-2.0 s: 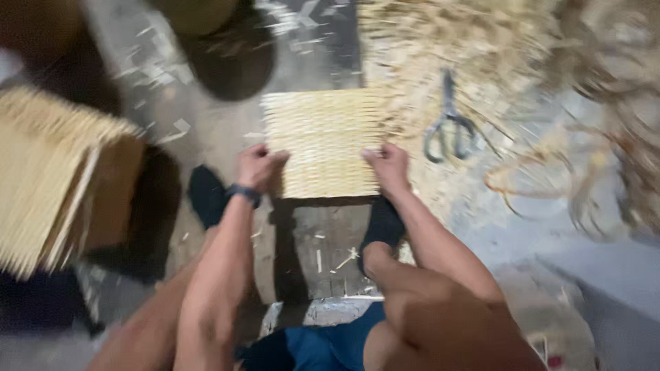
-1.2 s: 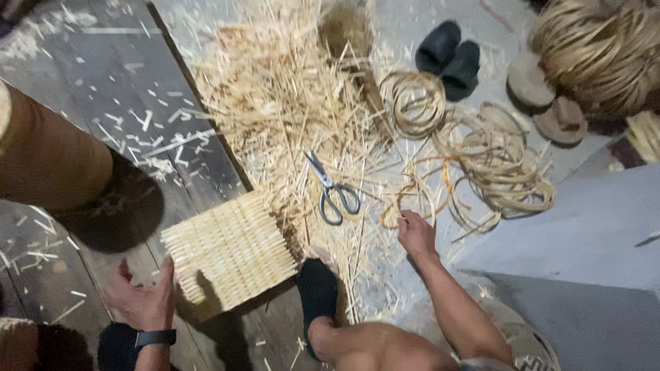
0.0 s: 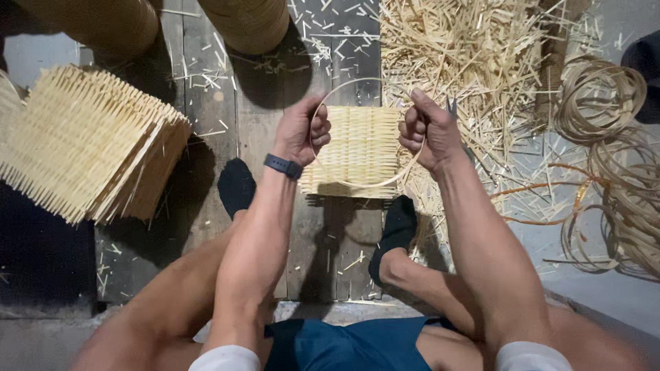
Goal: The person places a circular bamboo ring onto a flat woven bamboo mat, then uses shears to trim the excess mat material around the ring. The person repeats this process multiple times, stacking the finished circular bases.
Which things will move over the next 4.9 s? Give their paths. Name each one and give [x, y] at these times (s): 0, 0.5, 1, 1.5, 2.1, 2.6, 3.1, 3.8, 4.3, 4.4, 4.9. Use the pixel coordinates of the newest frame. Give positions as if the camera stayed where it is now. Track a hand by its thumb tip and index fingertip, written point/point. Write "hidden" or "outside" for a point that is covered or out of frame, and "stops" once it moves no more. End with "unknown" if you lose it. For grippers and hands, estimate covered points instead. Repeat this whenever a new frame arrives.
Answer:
woven bamboo mat: [354, 150] [354, 150] [354, 150] [354, 150] [354, 150] [362, 135] [347, 152] [347, 159] [350, 152] [360, 129] [361, 170]
thin bamboo ring: [367, 132] [350, 144] [347, 150] [347, 151] [348, 162] [357, 150] [347, 151] [347, 156] [349, 154] [359, 132] hidden
grey metal shears: [456, 122] [456, 122] [456, 122] [456, 122] [456, 122] [456, 122] [456, 122] [456, 122] [456, 122] [456, 122] [446, 148]
left hand: [318, 92]/[316, 113] [305, 115]/[309, 123] [309, 146]/[305, 141] [310, 147]/[305, 143] [313, 158]/[307, 154] [346, 120]/[345, 116] [343, 112]/[342, 118] [342, 117]/[337, 124] [349, 127]/[343, 123] [354, 128]/[345, 116] [338, 171]/[337, 162]
right hand: [418, 86]/[423, 114] [395, 131]/[394, 129] [383, 145]/[386, 137] [383, 146]/[388, 141] [381, 152]/[385, 145] [328, 189]/[330, 154] [350, 114]/[349, 111] [345, 107]/[352, 127] [426, 124]/[429, 130] [482, 139]/[490, 136] [438, 169]/[457, 155]

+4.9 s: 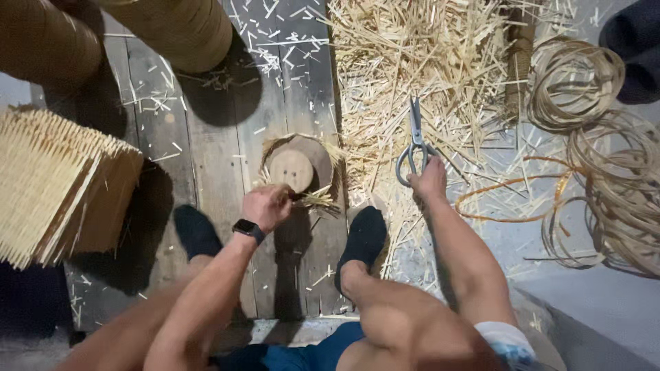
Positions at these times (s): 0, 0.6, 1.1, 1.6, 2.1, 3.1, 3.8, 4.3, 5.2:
woven bamboo mat: [309, 194] [307, 178] [301, 181] [306, 191] [310, 191] [272, 151] [274, 145] [273, 143] hidden
grey metal shears: [418, 146] [426, 166] [375, 156] [354, 168] [359, 167] [345, 157] [342, 158] [344, 158] [354, 156]
round wooden mold: [298, 165] [287, 166] [289, 162] [290, 171] [296, 169] [299, 173] [293, 178] [292, 176] [296, 169]
left hand: [287, 195]/[286, 184] [310, 186]/[291, 145] [311, 186]/[293, 148] [312, 190]/[298, 152] [315, 192]/[291, 150] [319, 192]/[299, 154] [321, 194]/[290, 152] [308, 204]/[305, 159] [312, 195]/[305, 149]
right hand: [408, 172]/[428, 156] [420, 170]/[424, 175] [367, 176]/[377, 180] [343, 187]/[356, 197] [365, 176]/[374, 168] [365, 163]/[378, 153] [362, 168]/[371, 149] [369, 162]/[373, 156] [371, 168]/[379, 166]

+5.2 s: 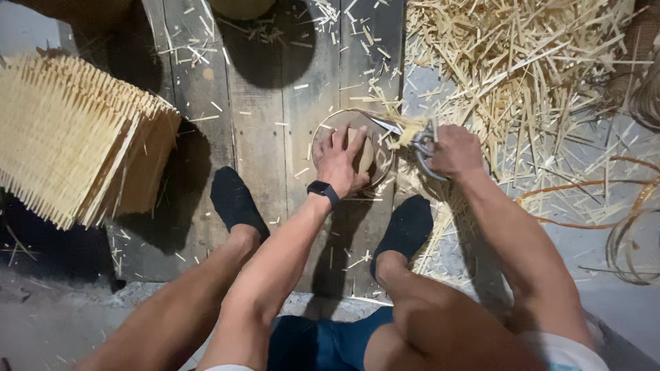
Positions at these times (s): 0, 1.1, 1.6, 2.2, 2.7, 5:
thin bamboo ring: [353, 150] [367, 160] [365, 156] [365, 150] [361, 147] hidden
grey metal shears: [415, 138] [473, 128] stops
round wooden mold: [353, 150] [367, 162] [367, 162] [364, 145] [362, 147] [464, 173]
left hand: [364, 178]/[364, 127] [387, 131]/[383, 124] [335, 124]/[330, 125] [328, 149]/[335, 154] [339, 165]/[341, 169] outside
right hand: [431, 154]/[440, 152] [400, 151]/[404, 156] [397, 168]/[395, 168] [396, 173]/[393, 176] [389, 168]/[389, 177] [448, 170]/[500, 151]

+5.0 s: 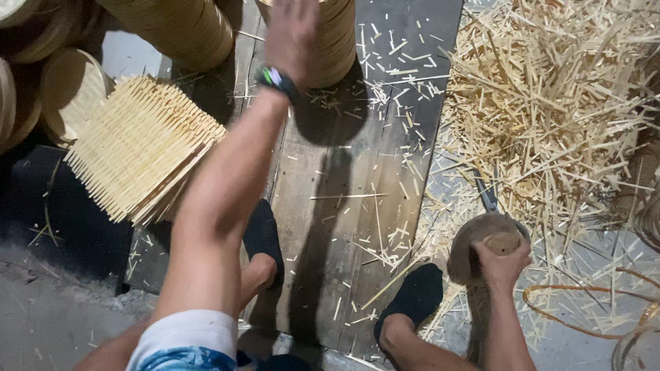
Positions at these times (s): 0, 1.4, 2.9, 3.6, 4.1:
round wooden mold: [489, 247] [380, 199] hidden hidden hidden
woven bamboo mat: hidden [237, 114] [411, 199] stops
single bamboo ring: hidden hidden outside [501, 324] [501, 324]
left hand: [305, 28]/outside [254, 153]/[252, 157] [271, 175]/[262, 176] [264, 151]/[264, 150] [283, 138]/[279, 134]
right hand: [474, 241]/[525, 235] [427, 220]/[419, 226] [604, 351]/[649, 359] outside [620, 362]/[637, 364]

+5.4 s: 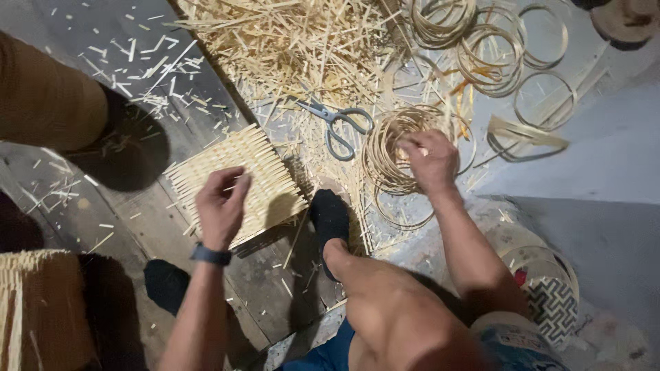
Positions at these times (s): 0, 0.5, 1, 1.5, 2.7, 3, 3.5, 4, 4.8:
thin bamboo ring: hidden [280, 182] [289, 143] [278, 216] [239, 186] [243, 208] [235, 172] [250, 178] [259, 181]
bunch of bamboo rings: [410, 150] [423, 135] stops
left hand: [247, 176]/[245, 169] [204, 153]/[222, 149] [287, 174]/[286, 156] [227, 175]/[247, 170] [162, 168]/[177, 188] [185, 173]/[188, 199] [182, 195]/[177, 183] [214, 202]/[211, 200] [223, 200]/[215, 194]
right hand: [400, 142]/[406, 138] [306, 147]/[317, 119] [298, 115]/[284, 119] [245, 178]/[238, 167] [253, 119]/[272, 149] [244, 136]/[280, 154] [266, 149]/[267, 140] [284, 159]/[287, 152] [288, 162]/[291, 154]

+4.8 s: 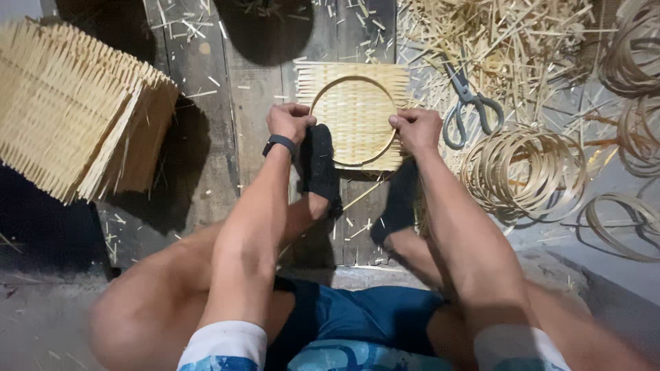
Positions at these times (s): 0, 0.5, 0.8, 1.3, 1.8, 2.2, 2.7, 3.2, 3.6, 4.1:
grey metal shears: [467, 101] [467, 101] [467, 101] [467, 101] [467, 101] [472, 95] [455, 109] [396, 129] [413, 126] [416, 108]
round wooden mold: hidden hidden hidden hidden hidden [351, 108] [348, 92] [349, 106] [358, 112] [365, 113]
woven bamboo mat: [352, 115] [365, 84] [367, 74] [350, 100] [357, 96] [386, 100] [387, 78] [339, 66] [393, 117] [376, 70]
thin bamboo ring: [354, 122] [362, 106] [364, 98] [353, 115] [354, 104] [352, 107] [348, 89] [350, 102] [359, 108] [367, 109]
left hand: [311, 120]/[306, 110] [353, 73]/[352, 61] [351, 60]/[352, 58] [349, 66]/[348, 72] [361, 85]/[357, 65] [334, 152]/[337, 133] [374, 113]/[362, 70] [375, 122]/[345, 83] [384, 128]/[360, 91] [378, 140]/[379, 96]
right hand: [393, 120]/[399, 114] [341, 149]/[350, 107] [334, 155]/[335, 117] [367, 66]/[366, 63] [460, 47]/[455, 46] [457, 127]/[474, 107] [448, 133]/[448, 131] [391, 133]/[390, 147] [420, 140]/[440, 126] [433, 119]/[446, 112]

